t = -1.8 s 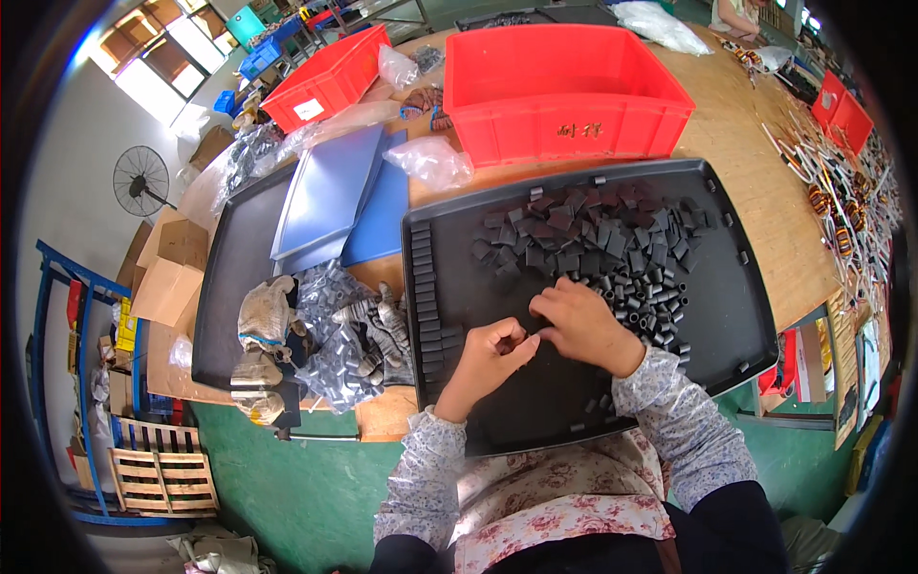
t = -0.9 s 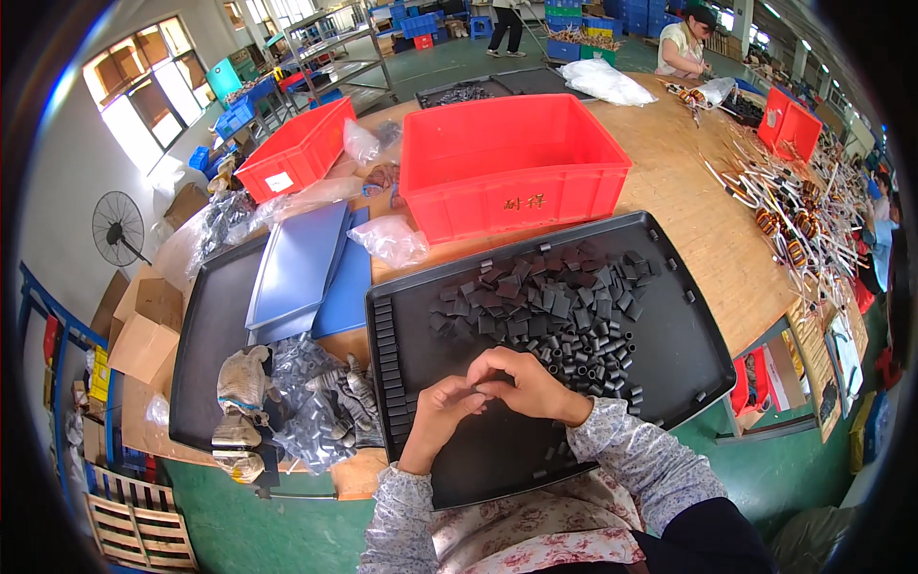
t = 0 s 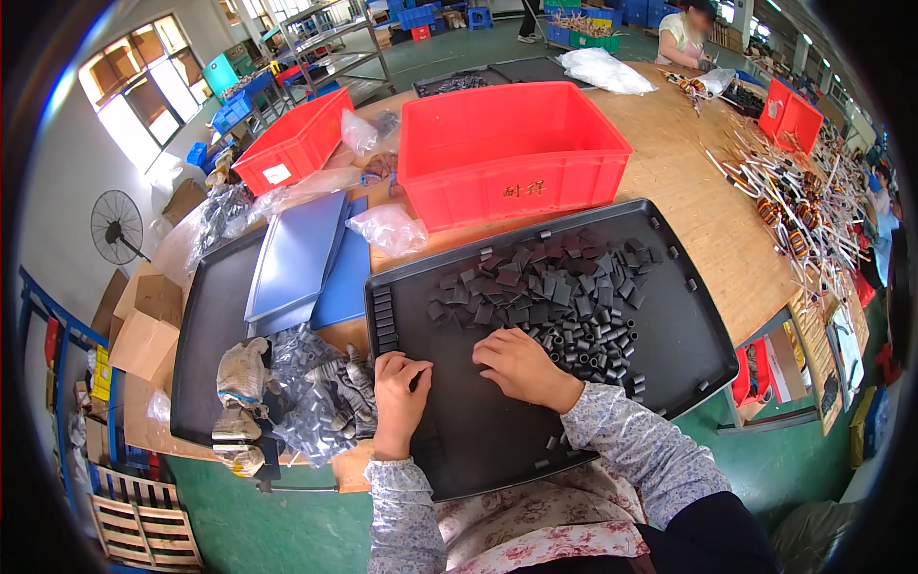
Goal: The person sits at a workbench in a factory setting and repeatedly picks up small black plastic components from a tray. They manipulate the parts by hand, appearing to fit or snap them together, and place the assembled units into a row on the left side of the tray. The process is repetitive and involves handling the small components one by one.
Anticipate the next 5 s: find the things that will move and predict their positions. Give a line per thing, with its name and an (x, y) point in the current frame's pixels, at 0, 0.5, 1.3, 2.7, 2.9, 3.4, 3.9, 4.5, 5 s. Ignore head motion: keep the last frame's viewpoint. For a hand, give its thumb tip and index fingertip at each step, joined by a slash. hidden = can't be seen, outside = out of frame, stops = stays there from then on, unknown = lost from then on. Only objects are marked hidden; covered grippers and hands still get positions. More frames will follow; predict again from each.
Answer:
flat black plastic sleeve: hidden (478, 368) (467, 370) hidden hidden (411, 367) stops
left hand: (428, 372)/(427, 363) (483, 380)/(474, 360) (492, 370)/(477, 373) (436, 362)/(429, 351) (423, 361)/(416, 356) (489, 379)/(480, 378) (496, 379)/(492, 369) (485, 371)/(488, 355) (478, 369)/(467, 367)
right hand: (487, 378)/(473, 355) (487, 363)/(479, 355) (524, 366)/(518, 352) (503, 381)/(490, 364) (503, 370)/(495, 361) (499, 353)/(500, 339) (529, 353)/(517, 334) (530, 354)/(523, 343) (505, 371)/(498, 363)

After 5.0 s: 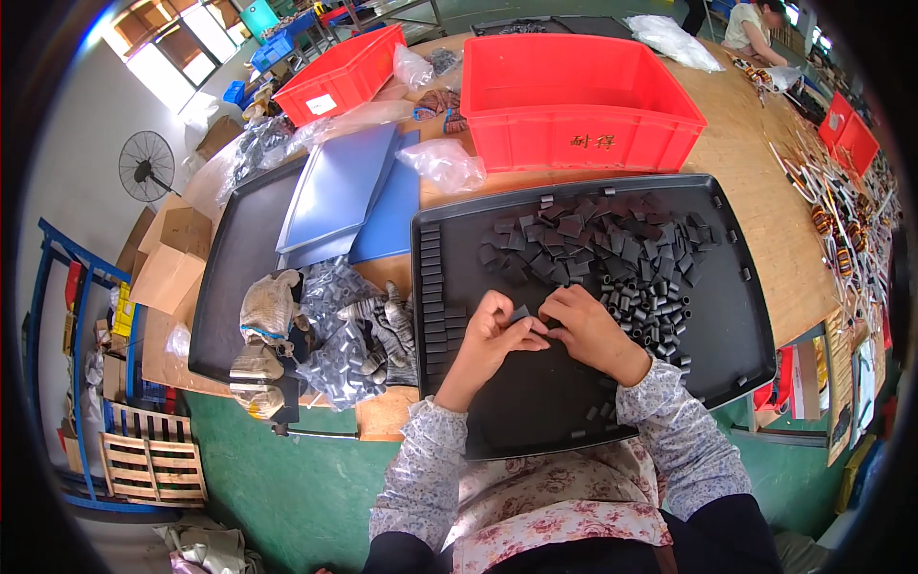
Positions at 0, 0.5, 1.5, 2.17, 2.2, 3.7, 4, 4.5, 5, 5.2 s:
flat black plastic sleeve: (518, 314) (528, 328) (530, 334) hidden hidden hidden hidden hidden hidden hidden
flat black plastic sleeve: hidden hidden hidden hidden hidden hidden (539, 336) (507, 336) (502, 336) (511, 334)
small dark tube: (554, 324) (544, 312) (536, 331) hidden hidden hidden hidden hidden hidden hidden
left hand: (526, 323)/(515, 319) (544, 337)/(534, 328) (544, 345)/(538, 333) (505, 307)/(509, 289) (493, 304)/(498, 285) (556, 350)/(554, 319) (546, 351)/(546, 329) (536, 335)/(520, 338) stops
right hand: (553, 329)/(548, 319) (548, 305)/(551, 302) (547, 326)/(541, 319) (546, 317)/(547, 298) (549, 324)/(548, 303) (553, 322)/(552, 305) (560, 334)/(555, 315) (546, 328)/(540, 310) (538, 316)/(543, 301) (540, 319)/(544, 304)

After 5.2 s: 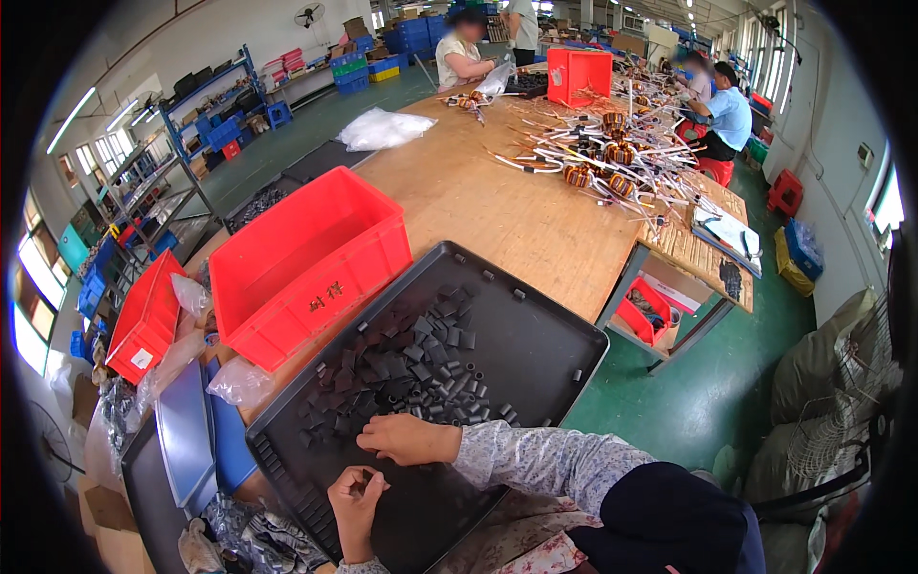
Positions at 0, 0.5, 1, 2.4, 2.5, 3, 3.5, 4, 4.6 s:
flat black plastic sleeve: (361, 485) (360, 478) (366, 471) hidden hidden hidden hidden (302, 481) (302, 481)
flat black plastic sleeve: hidden hidden hidden hidden hidden hidden (369, 443) (366, 457) (366, 462)
left hand: (377, 473)/(371, 483) (381, 476)/(370, 474) (379, 476)/(369, 473) (309, 484)/(303, 475) (308, 477)/(300, 465) (361, 458)/(345, 431) (382, 458)/(379, 449) (381, 455)/(375, 453) (380, 458)/(373, 455)
right hand: (379, 458)/(371, 446) (362, 471)/(365, 462) (370, 471)/(368, 465) (379, 438)/(369, 421) (383, 439)/(371, 419) (390, 439)/(363, 413) (391, 425)/(376, 418) (389, 445)/(375, 440) (374, 434)/(365, 424)

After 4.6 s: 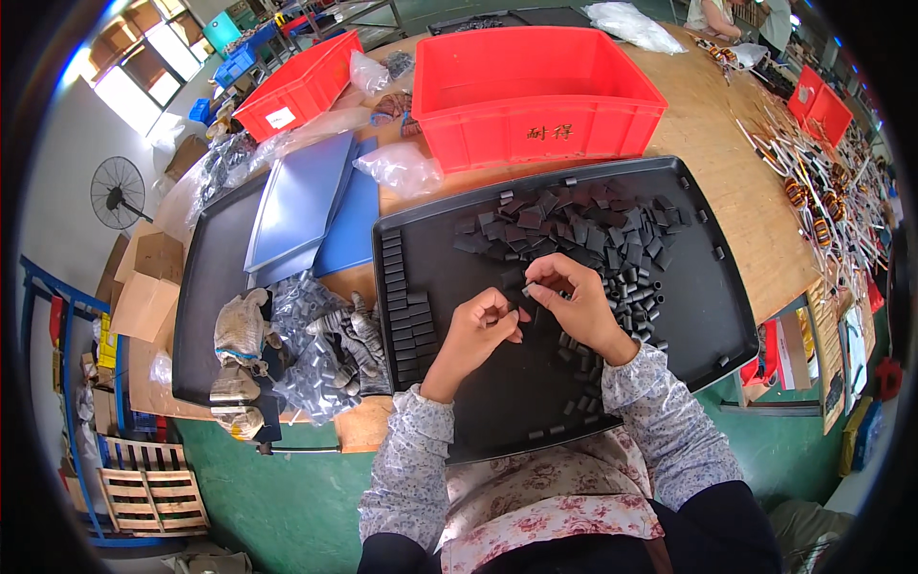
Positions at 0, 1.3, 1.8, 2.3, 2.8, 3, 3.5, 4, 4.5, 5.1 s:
flat black plastic sleeve: (502, 314) hidden hidden (415, 290) stops
flat black plastic sleeve: hidden hidden hidden (499, 321) (513, 318) (516, 318) (513, 313) (514, 306) hidden hidden
small dark tube: hidden hidden hidden hidden hidden (548, 289) (521, 300) (519, 303) hidden hidden
left hand: (517, 318)/(511, 310) (436, 285)/(443, 265) (434, 288)/(427, 273) (519, 323)/(512, 320) (529, 328)/(525, 307) (530, 329)/(525, 308) (529, 326)/(527, 315) (520, 318)/(523, 309) (434, 273)/(440, 253) (454, 293)/(454, 273)
right hand: (532, 291)/(529, 276) (523, 319)/(517, 292) (520, 323)/(514, 308) (550, 287)/(551, 267) (549, 302)/(541, 286) (556, 299)/(546, 281) (529, 303)/(525, 289) (529, 308)/(518, 293) (527, 308)/(520, 271) (535, 305)/(526, 285)

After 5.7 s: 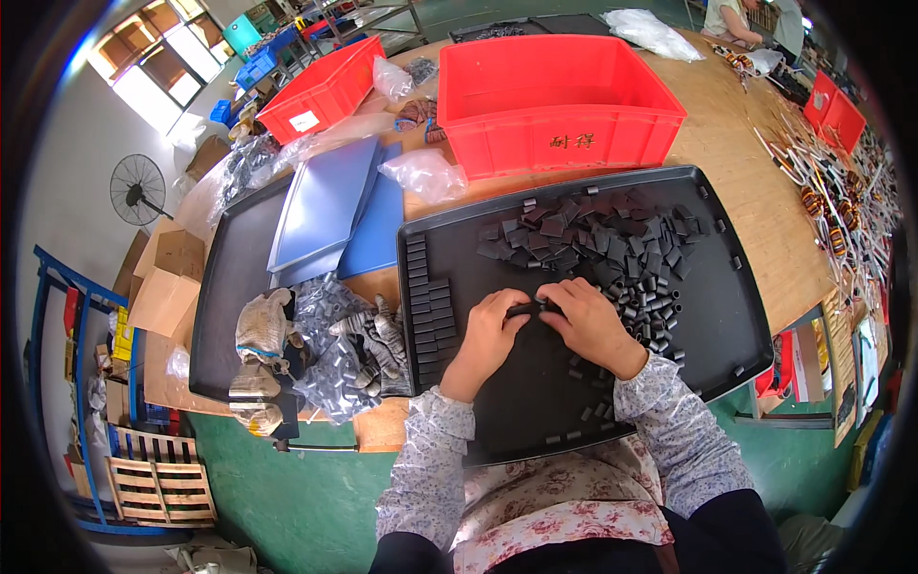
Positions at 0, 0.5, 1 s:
left hand: (524, 314)/(523, 302) (537, 317)/(526, 315) (543, 329)/(538, 320)

